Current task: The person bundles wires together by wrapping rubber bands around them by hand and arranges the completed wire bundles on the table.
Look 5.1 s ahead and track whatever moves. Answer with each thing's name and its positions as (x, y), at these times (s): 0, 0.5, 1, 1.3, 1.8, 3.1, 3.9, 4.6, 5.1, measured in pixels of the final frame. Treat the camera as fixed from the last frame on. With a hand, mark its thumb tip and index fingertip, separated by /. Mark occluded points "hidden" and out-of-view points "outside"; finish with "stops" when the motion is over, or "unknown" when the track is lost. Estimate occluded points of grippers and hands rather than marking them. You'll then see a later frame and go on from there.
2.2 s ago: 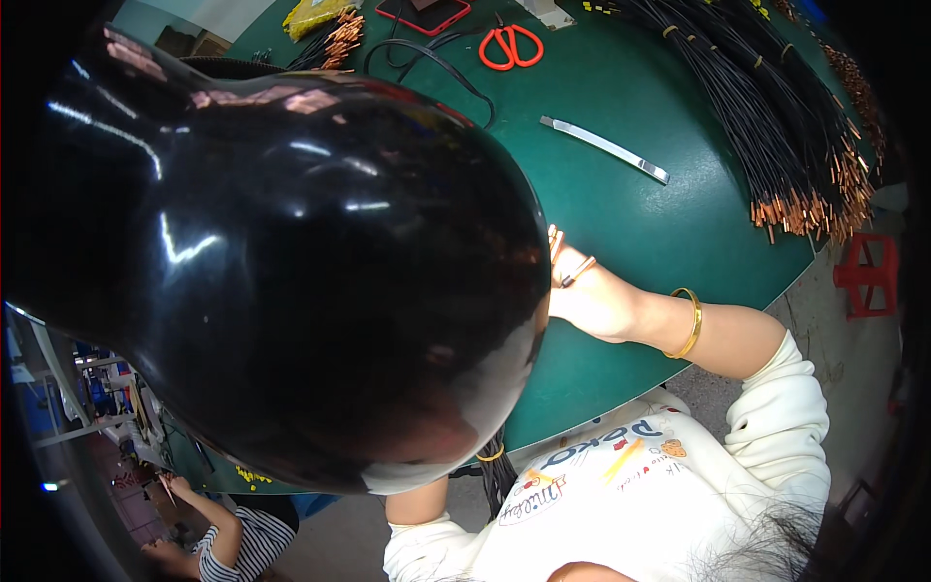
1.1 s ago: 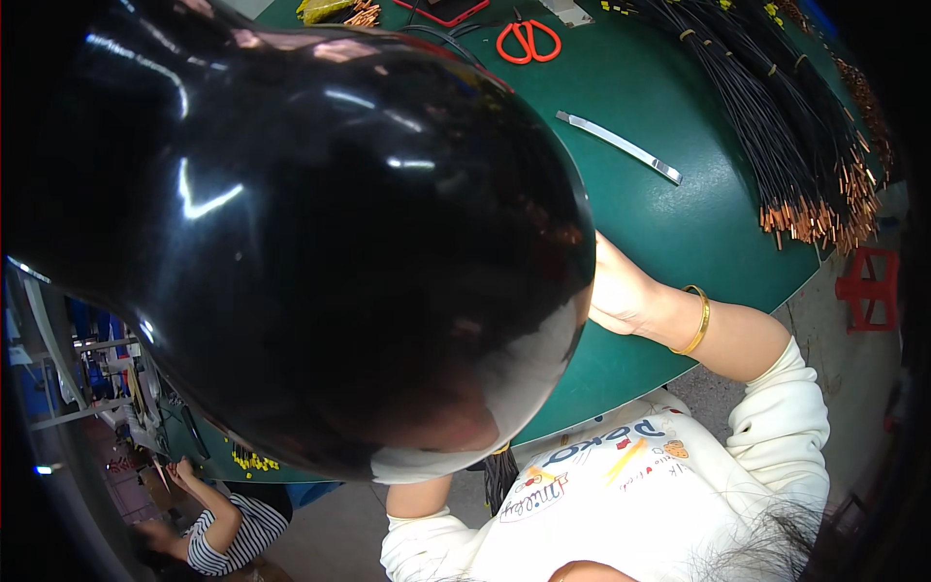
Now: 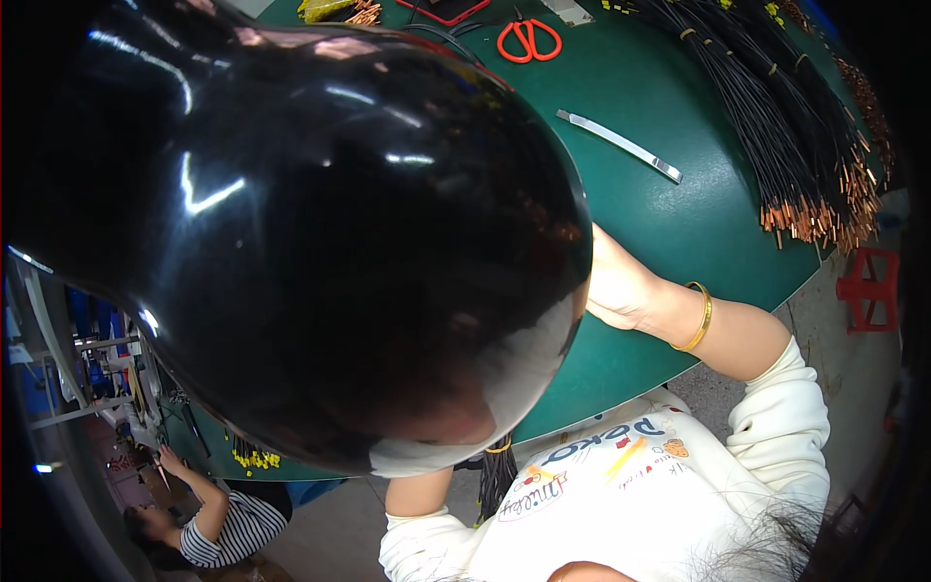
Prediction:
black wire bundle with yellow connectors: (498, 453) (501, 453) (503, 454) (499, 460) (495, 466) (187, 385) hidden hidden (233, 431)
left hand: (492, 327)/(475, 299) (479, 323)/(478, 302) (462, 318)/(486, 306) (443, 320)/(482, 306) (432, 328)/(479, 303) (228, 386)/(202, 377) (329, 289)/(321, 285) (338, 295)/(331, 286) (533, 355)/(544, 314)
right hand: (530, 255)/(500, 233) (538, 256)/(513, 226) (544, 254)/(520, 224) (550, 257)/(520, 230) (550, 260)/(517, 233) (515, 275)/(480, 263) (779, 55)/(795, 62) unknown

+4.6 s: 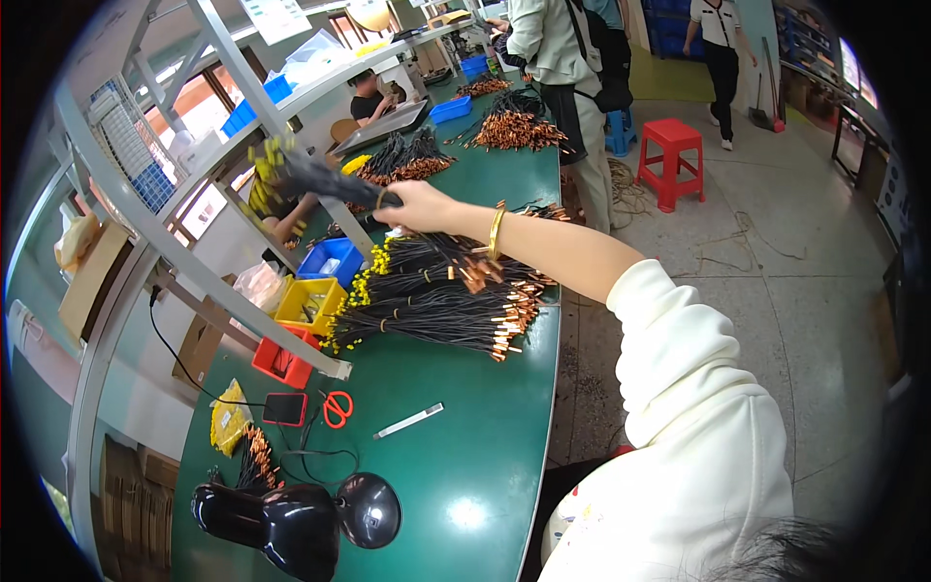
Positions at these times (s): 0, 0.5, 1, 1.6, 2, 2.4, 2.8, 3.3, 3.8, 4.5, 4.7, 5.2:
black wire bundle with yellow connectors: (371, 196) (416, 373) (429, 532) (415, 581) (403, 576) (424, 578) (435, 581) outside outside outside outside outside
left hand: outside (433, 545)/(417, 527) outside/(504, 581) outside (409, 558)/(405, 545) (425, 558)/(406, 548) (429, 560)/(407, 552) (436, 564)/(408, 559) (438, 560)/(421, 555) (447, 560)/(422, 551) (445, 558)/(423, 552) (436, 563)/(415, 557)
right hand: (379, 219)/(389, 214) (399, 332)/(398, 345) (401, 485)/(379, 493) (404, 571)/(394, 573) (397, 551)/(374, 547) (393, 531)/(380, 525) (399, 535)/(386, 526) (396, 535)/(382, 530) (393, 527)/(379, 529) (384, 516)/(383, 520) (384, 518)/(384, 519) (392, 524)/(386, 519)

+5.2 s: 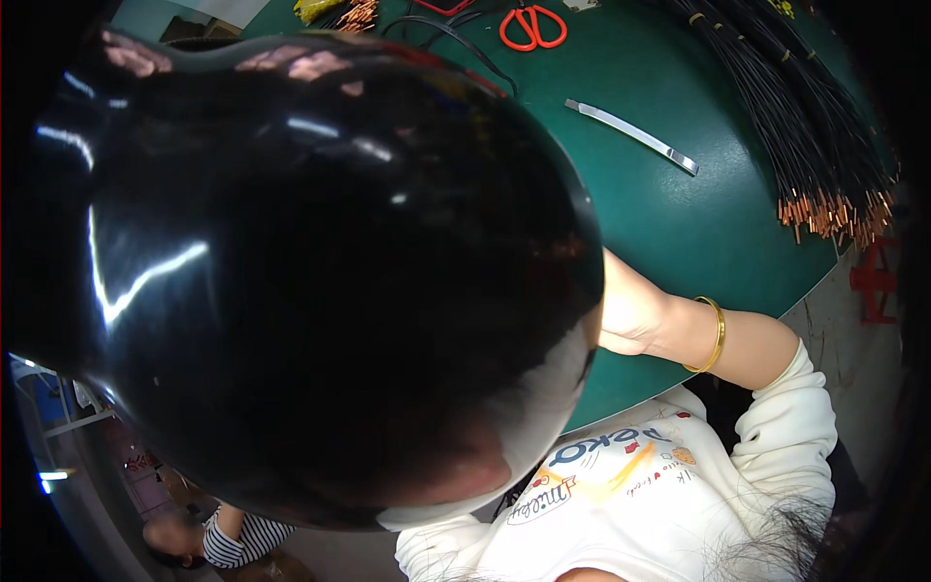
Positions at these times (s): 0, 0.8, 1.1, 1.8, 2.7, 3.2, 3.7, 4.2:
right hand: (521, 299)/(506, 264) (509, 325)/(498, 299) (519, 348)/(490, 330) (507, 361)/(494, 336) (503, 340)/(486, 330) (513, 334)/(506, 320) (512, 337)/(516, 302) (513, 334)/(490, 309)

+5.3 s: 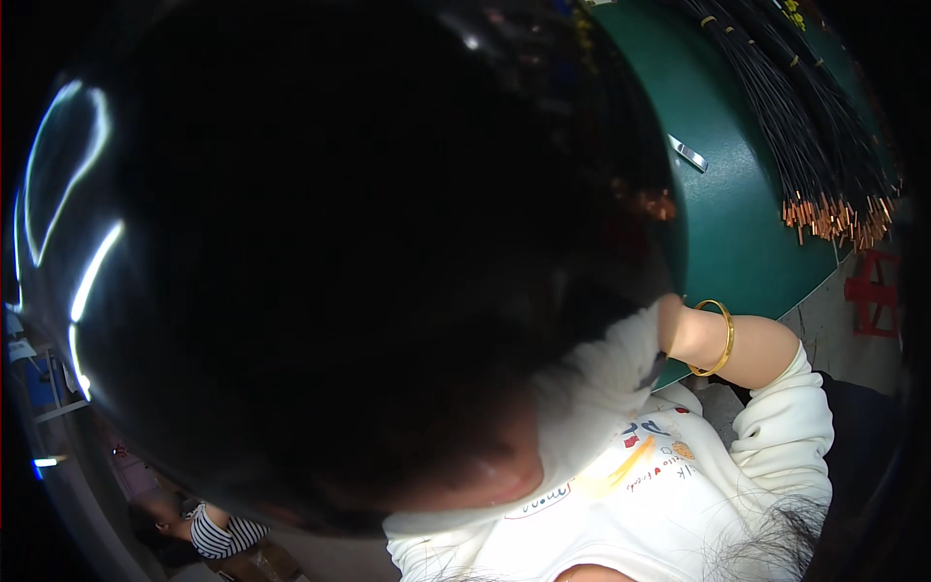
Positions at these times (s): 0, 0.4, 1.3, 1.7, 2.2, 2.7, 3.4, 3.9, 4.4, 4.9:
left hand: (487, 350)/(489, 312) (507, 345)/(476, 306) (498, 355)/(480, 312) (516, 352)/(473, 282) (514, 343)/(468, 273) (508, 340)/(484, 294) (513, 360)/(479, 308) (512, 347)/(493, 308) (514, 341)/(489, 295) (535, 346)/(513, 304)
right hand: (533, 316)/(526, 308) (556, 347)/(542, 289) (533, 339)/(513, 320) (524, 339)/(521, 299) (538, 327)/(525, 296) (534, 322)/(519, 288) (531, 324)/(520, 288) (533, 328)/(518, 284) (533, 306)/(514, 282) (555, 313)/(570, 292)

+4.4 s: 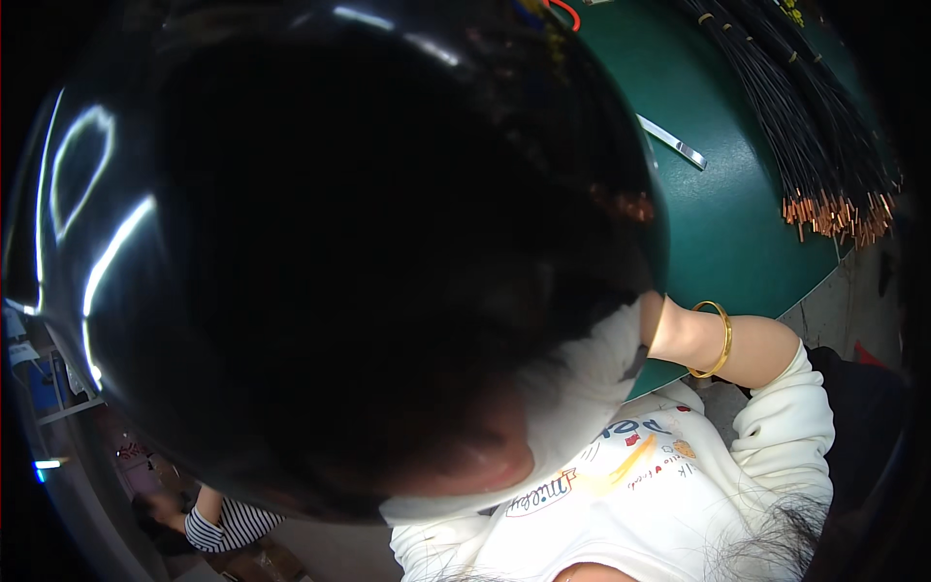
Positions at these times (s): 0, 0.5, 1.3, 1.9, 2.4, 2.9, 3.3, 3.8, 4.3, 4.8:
black wire bundle with yellow connectors: hidden hidden (504, 496) (495, 504) hidden hidden hidden (508, 484) (513, 474) (510, 484)
left hand: (508, 340)/(482, 296) (528, 345)/(506, 304) (528, 343)/(512, 313) (508, 350)/(498, 319) (521, 342)/(504, 310) (489, 340)/(480, 314) (486, 348)/(476, 311) (492, 339)/(477, 310) (490, 326)/(481, 311) (493, 337)/(469, 321)
right hand: (522, 305)/(503, 282) (542, 311)/(558, 290) (534, 314)/(558, 284) (536, 305)/(522, 274) (546, 337)/(533, 298) (528, 331)/(514, 305) (531, 337)/(514, 321) (533, 342)/(528, 322) (527, 317)/(500, 277) (507, 308)/(485, 296)

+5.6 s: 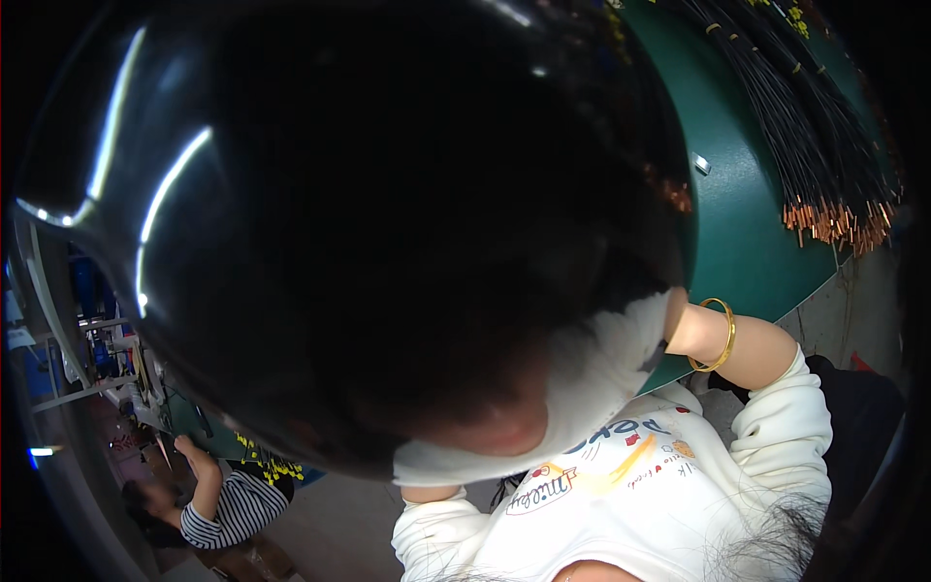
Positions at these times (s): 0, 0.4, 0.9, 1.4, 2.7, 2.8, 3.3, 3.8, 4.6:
black wire bundle with yellow connectors: (511, 485) (520, 457) (527, 450) (539, 435) (521, 461) stops
left hand: (506, 330)/(494, 311) (508, 329)/(490, 299) (503, 326)/(490, 306) (502, 336)/(496, 309) (501, 334)/(497, 304) (498, 335)/(496, 304) (518, 328)/(514, 309) (492, 316)/(493, 300) (512, 316)/(494, 296)
right hand: (537, 326)/(530, 286) (543, 338)/(525, 289) (537, 319)/(544, 292) (542, 301)/(544, 277) (540, 315)/(542, 303) (539, 320)/(540, 300) (545, 319)/(552, 268) (540, 311)/(542, 269) (541, 290)/(515, 281)

